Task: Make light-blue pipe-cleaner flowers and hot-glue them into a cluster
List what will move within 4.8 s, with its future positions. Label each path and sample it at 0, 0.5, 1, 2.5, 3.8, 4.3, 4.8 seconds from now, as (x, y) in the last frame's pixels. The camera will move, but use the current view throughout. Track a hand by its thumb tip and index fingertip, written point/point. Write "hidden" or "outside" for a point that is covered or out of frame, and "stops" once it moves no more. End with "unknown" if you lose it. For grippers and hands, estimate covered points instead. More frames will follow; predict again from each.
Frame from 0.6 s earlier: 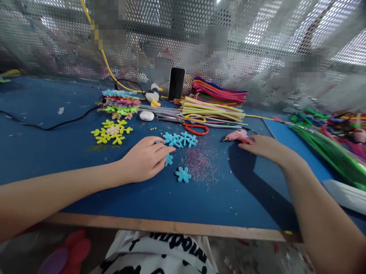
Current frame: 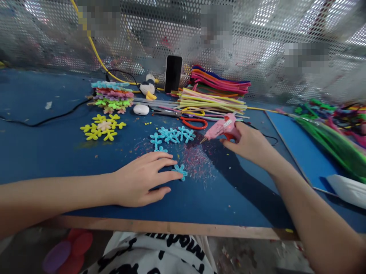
pink hot glue gun: (225, 126) (210, 135) (201, 143) (200, 143) (201, 143) (213, 149) hidden
left hand: (167, 187)/(182, 177) (168, 199)/(182, 186) (169, 199)/(181, 182) (168, 197)/(181, 182) (168, 196)/(181, 182) (168, 196)/(181, 182) (167, 192)/(180, 181)
right hand: (223, 140)/(234, 137) (208, 144)/(219, 144) (204, 151)/(212, 150) (207, 150)/(208, 150) (208, 149)/(209, 150) (217, 144)/(213, 134) unknown

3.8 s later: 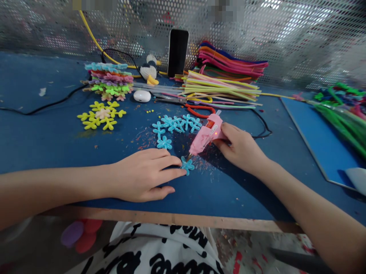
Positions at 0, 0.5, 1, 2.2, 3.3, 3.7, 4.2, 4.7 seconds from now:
pink hot glue gun: (208, 133) (223, 139) hidden (234, 120) stops
light-blue pipe-cleaner sprig: hidden hidden hidden (211, 124) (198, 151) (196, 152) stops
left hand: (172, 189)/(186, 174) (172, 188)/(186, 174) (171, 185)/(185, 174) (172, 179)/(183, 171) (173, 188)/(186, 174) stops
right hand: (216, 140)/(217, 141) (228, 134)/(224, 123) unknown

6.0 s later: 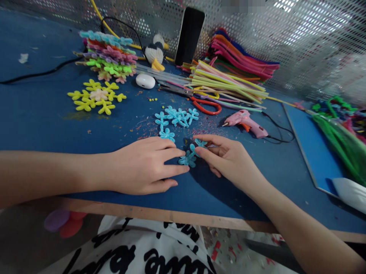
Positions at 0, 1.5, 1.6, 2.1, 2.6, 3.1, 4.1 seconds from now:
right hand: (194, 149)/(191, 139) (193, 151)/(190, 140) (193, 151)/(190, 140) (193, 151)/(190, 140) (193, 151)/(190, 140) (198, 149)/(194, 134) (204, 146)/(200, 140)

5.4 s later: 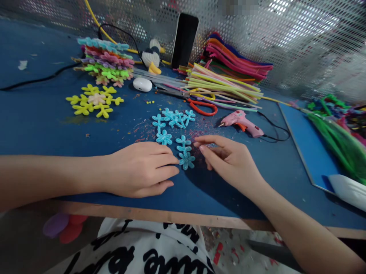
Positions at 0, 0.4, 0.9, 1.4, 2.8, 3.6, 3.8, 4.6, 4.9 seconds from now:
left hand: (172, 183)/(178, 173) (172, 182)/(181, 169) (171, 181)/(181, 166) (172, 183)/(182, 166) (172, 184)/(184, 161) (171, 184)/(185, 166) (171, 184)/(185, 167) (167, 188)/(176, 183) (167, 186)/(184, 174)
right hand: (199, 149)/(194, 143) (195, 162)/(193, 160) (195, 163)/(191, 160) (196, 160)/(193, 161) stops

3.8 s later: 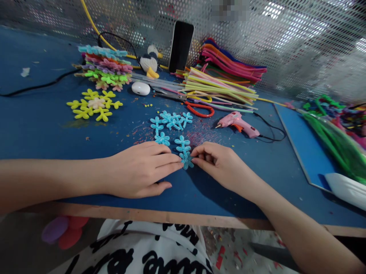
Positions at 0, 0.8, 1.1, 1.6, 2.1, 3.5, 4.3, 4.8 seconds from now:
pink hot glue gun: (235, 121) (234, 116) (233, 114) (218, 127) (214, 129) (214, 129) (228, 127) hidden
left hand: (169, 185)/(183, 168) (165, 189)/(174, 184) (165, 187)/(181, 175) (165, 184)/(182, 175) (166, 184)/(183, 176) (166, 184)/(182, 175) stops

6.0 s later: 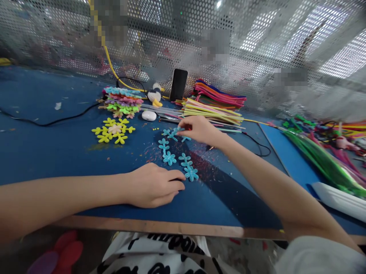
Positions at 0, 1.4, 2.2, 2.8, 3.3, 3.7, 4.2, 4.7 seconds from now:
light-blue pipe-cleaner flower: (169, 158) (169, 158) (169, 158) (169, 158) (169, 158) (169, 161) (169, 164) (169, 167)
light-blue pipe-cleaner sprig: (180, 131) (199, 164) (196, 163) stops
left hand: (176, 192)/(182, 189) (179, 198)/(189, 180) (179, 196)/(188, 181) (178, 196)/(185, 177) (178, 194)/(184, 181) (171, 165)/(170, 157) (172, 178)/(184, 165) (173, 176)/(183, 159)
right hand: (178, 134)/(178, 131) (197, 162)/(197, 159) (201, 162)/(199, 157) (200, 165)/(209, 182) (205, 162)/(201, 167) (204, 165)/(199, 158) (197, 179)/(198, 176) (199, 176)/(198, 178)

